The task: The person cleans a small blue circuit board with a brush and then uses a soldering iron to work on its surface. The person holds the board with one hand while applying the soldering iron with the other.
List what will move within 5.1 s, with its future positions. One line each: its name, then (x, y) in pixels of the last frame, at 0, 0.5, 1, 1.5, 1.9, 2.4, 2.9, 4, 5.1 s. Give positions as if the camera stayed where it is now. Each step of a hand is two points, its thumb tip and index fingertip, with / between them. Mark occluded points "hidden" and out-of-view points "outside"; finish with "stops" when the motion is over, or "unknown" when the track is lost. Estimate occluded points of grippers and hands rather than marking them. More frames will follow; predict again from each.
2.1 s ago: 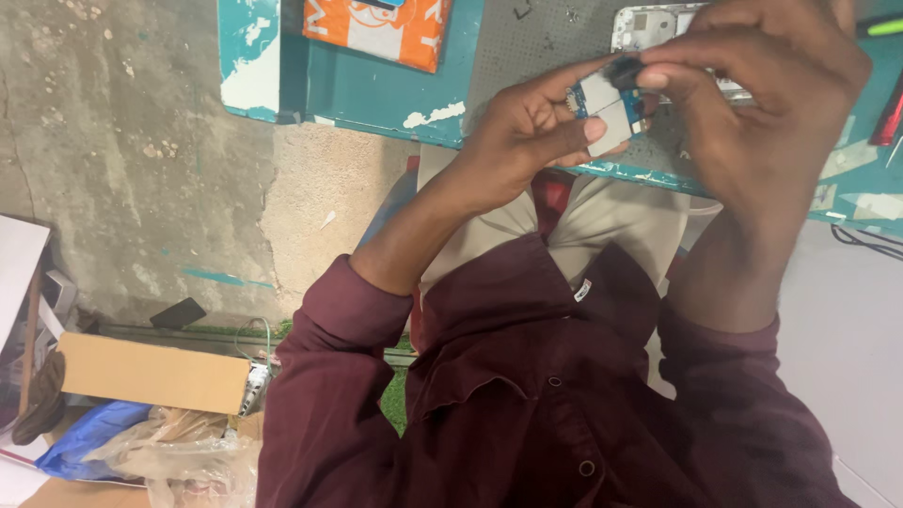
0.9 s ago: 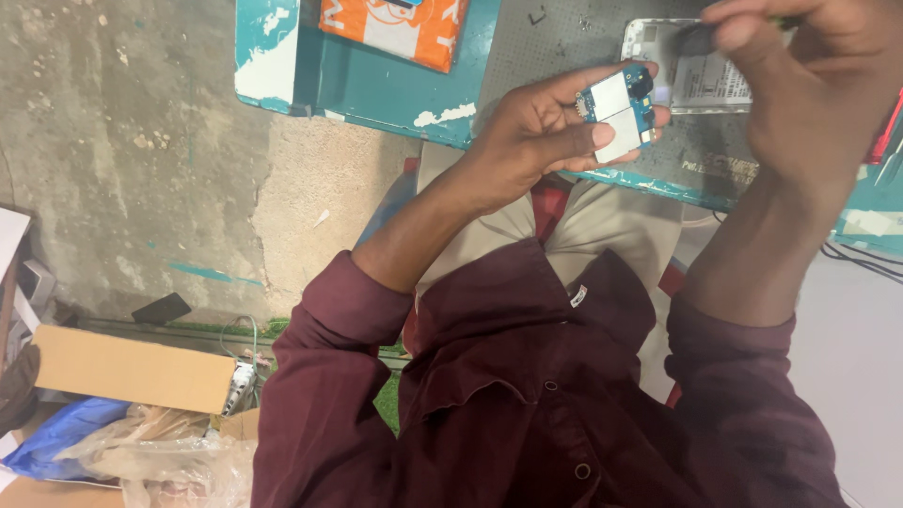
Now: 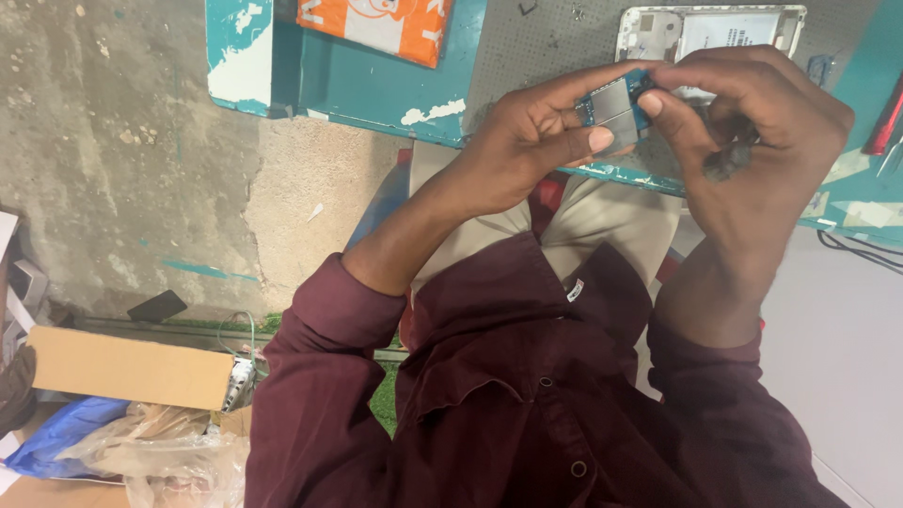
small blue circuit board: (615, 111) (615, 115) (604, 131) (601, 128) (602, 121) (605, 125) (604, 129) (610, 129) (622, 166)
black and green toothbrush: (736, 138) (732, 144) (735, 172) (724, 149) (726, 154) (727, 157) (710, 146) (719, 139) (731, 224)
left hand: (609, 134)/(632, 66) (611, 147)/(632, 69) (608, 143)/(638, 96) (615, 141)/(634, 89) (607, 137)/(632, 84) (616, 148)/(636, 83) (610, 150)/(631, 82) (598, 149)/(617, 80) (606, 164)/(642, 155)
right hand: (653, 102)/(666, 80) (644, 102)/(663, 87) (644, 134)/(653, 109) (639, 113)/(652, 93) (638, 122)/(661, 96) (640, 116)/(660, 98) (631, 106)/(646, 98) (640, 121)/(656, 97) (640, 215)/(649, 224)

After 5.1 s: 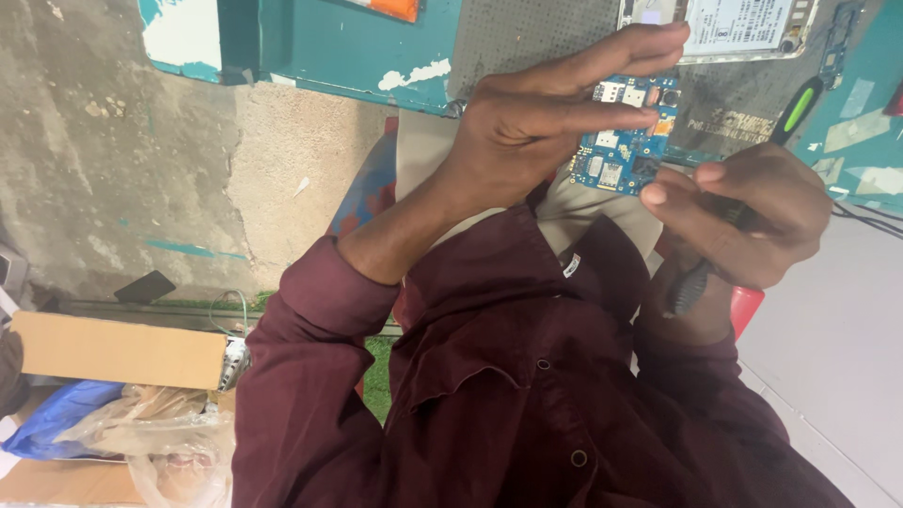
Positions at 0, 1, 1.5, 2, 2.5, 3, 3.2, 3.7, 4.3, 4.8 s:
small blue circuit board: (626, 134) (629, 135) (629, 143) (637, 145) (639, 114) (631, 61) (628, 58) (635, 65) (635, 65) (641, 76)
black and green toothbrush: (745, 198) (756, 209) (770, 173) (722, 223) (744, 188) (780, 150) (778, 134) (774, 101) (779, 89) (791, 99)
left hand: (609, 132)/(650, 121) (622, 139)/(661, 120) (620, 160)/(650, 146) (616, 154)/(649, 144) (578, 103)/(638, 70) (602, 97)/(649, 80) (598, 93)/(642, 72) (605, 100)/(644, 89) (603, 104)/(639, 84) (609, 113)/(648, 90)
right hand: (644, 188)/(654, 199) (682, 186)/(747, 148) (651, 180)/(709, 159) (629, 192)/(676, 137) (639, 152)/(689, 101) (694, 163)/(771, 50) (770, 174)/(766, 58) (663, 118)/(697, 92) (639, 127)/(674, 96) (665, 135)/(709, 113)

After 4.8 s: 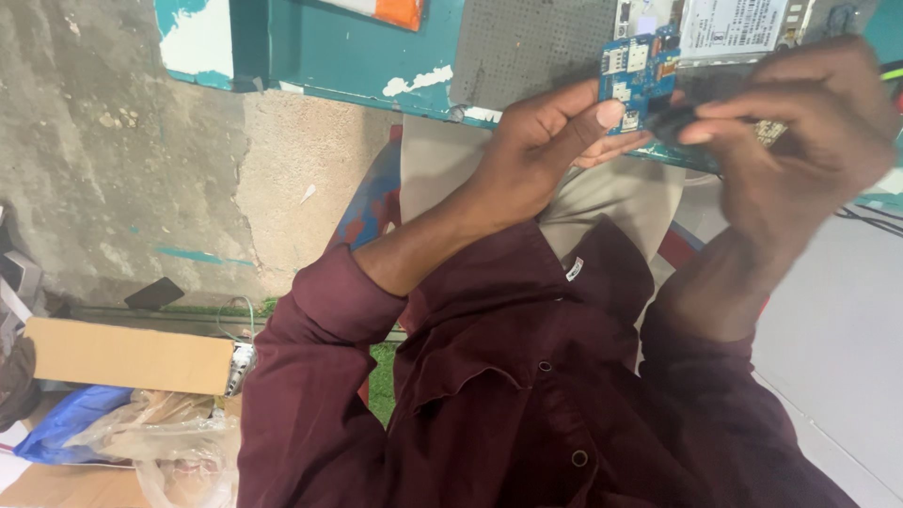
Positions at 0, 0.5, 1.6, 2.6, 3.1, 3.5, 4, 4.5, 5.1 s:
small blue circuit board: (638, 79) (638, 84) (626, 106) (621, 105) (623, 101) (620, 107) (619, 104) (617, 103) (638, 106)
black and green toothbrush: (783, 99) (793, 57) (888, 13) (844, 23) (848, 21) (853, 18) (856, 21) (823, 28) (872, 20)
left hand: (606, 115)/(645, 92) (596, 112)/(634, 105) (613, 107)/(637, 122) (605, 109)/(641, 113) (611, 109)/(648, 108) (612, 113)/(645, 116) (613, 114)/(644, 117) (610, 112)/(641, 110) (614, 108)/(643, 97)
right hand: (662, 135)/(704, 114) (649, 123)/(669, 94) (685, 141)/(683, 139) (663, 152)/(668, 133) (662, 146)/(662, 132) (676, 149)/(669, 139) (684, 133)/(668, 129) (667, 143)/(651, 132) (671, 147)/(692, 110)

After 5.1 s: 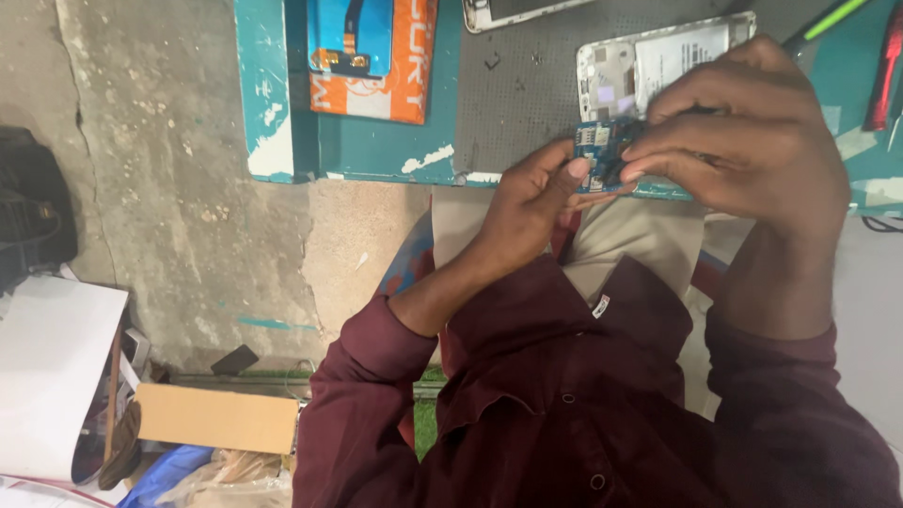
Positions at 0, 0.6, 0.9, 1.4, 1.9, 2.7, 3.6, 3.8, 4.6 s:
small blue circuit board: (604, 155) (593, 170) (594, 167) (588, 140) (597, 154) (585, 144) (581, 140) (581, 140) (573, 141)
black and green toothbrush: (748, 73) (671, 82) (673, 84) (763, 142) (699, 221) (702, 154) (675, 151) (681, 138) (678, 133)
left hand: (582, 160)/(611, 148) (582, 165)/(610, 168) (578, 162)/(609, 159) (568, 152)/(585, 125) (592, 183)/(606, 137) (579, 160)/(608, 155) (570, 155)/(599, 148) (567, 150)/(594, 146) (568, 147)/(598, 156)
right hand: (624, 185)/(631, 155) (602, 161)/(606, 153) (617, 166)/(619, 169) (667, 173)/(689, 137) (632, 171)/(647, 160) (615, 189)/(648, 163) (604, 167)/(607, 155) (610, 160)/(607, 140) (580, 187)/(590, 163)

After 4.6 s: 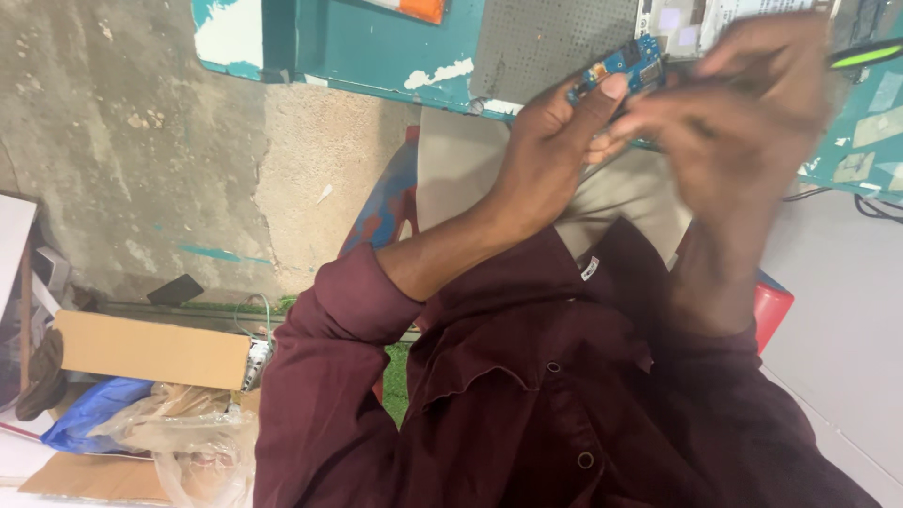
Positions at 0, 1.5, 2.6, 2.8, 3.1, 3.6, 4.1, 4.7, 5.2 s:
small blue circuit board: (622, 73) (709, 97) (876, 12) (876, 14) (819, 60) (813, 59) (817, 51) (811, 45) (812, 18)
black and green toothbrush: (769, 76) outside outside outside outside outside outside outside outside
left hand: (618, 79)/(645, 96) (708, 106)/(715, 112) (884, 23)/(883, 27) (878, 26)/(882, 30) (815, 79)/(816, 70) (819, 74)/(818, 81) (813, 73)/(822, 80) (800, 73)/(814, 53) (805, 36)/(839, 18)
right hand: (624, 133)/(647, 102) (720, 154)/(764, 128) outside outside outside (880, 111)/outside (835, 117)/outside (858, 113)/(902, 70) (901, 85)/outside

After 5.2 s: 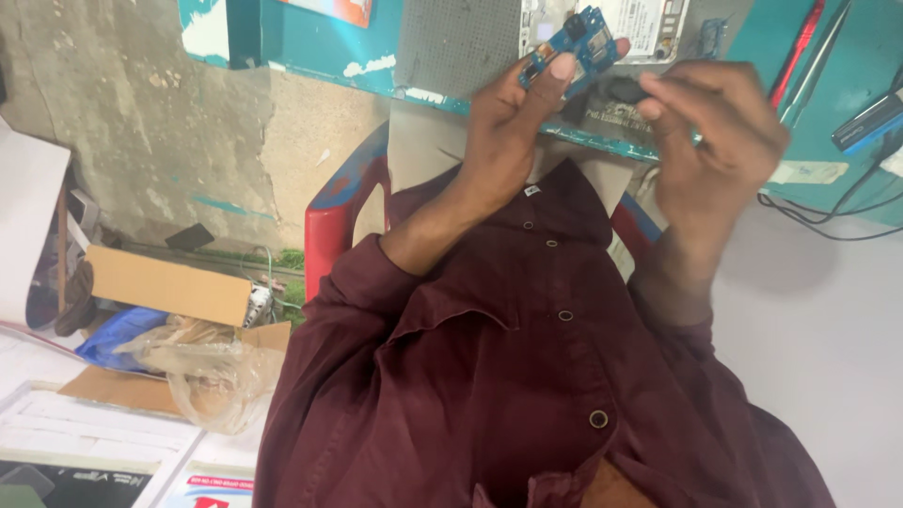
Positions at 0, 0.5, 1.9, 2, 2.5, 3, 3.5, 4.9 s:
small blue circuit board: (573, 52) (573, 58) (564, 51) (567, 52) (564, 49) (575, 65) (578, 77) (602, 108)
black and green toothbrush: (684, 110) (647, 130) (625, 120) (631, 120) (629, 108) (707, 92) (716, 64) (733, 115)
left hand: (559, 66)/(601, 51) (551, 76)/(598, 60) (545, 73)/(594, 58) (548, 70)/(584, 57) (550, 79)/(580, 63) (551, 83)/(586, 65) (556, 93)/(592, 81) (578, 130)/(606, 100)
right hand: (634, 101)/(652, 82) (616, 107)/(620, 87) (611, 113)/(599, 97) (619, 110)/(604, 97) (613, 105)/(604, 95) (640, 99)/(630, 101) (605, 103)/(605, 103) (614, 159)/(620, 151)

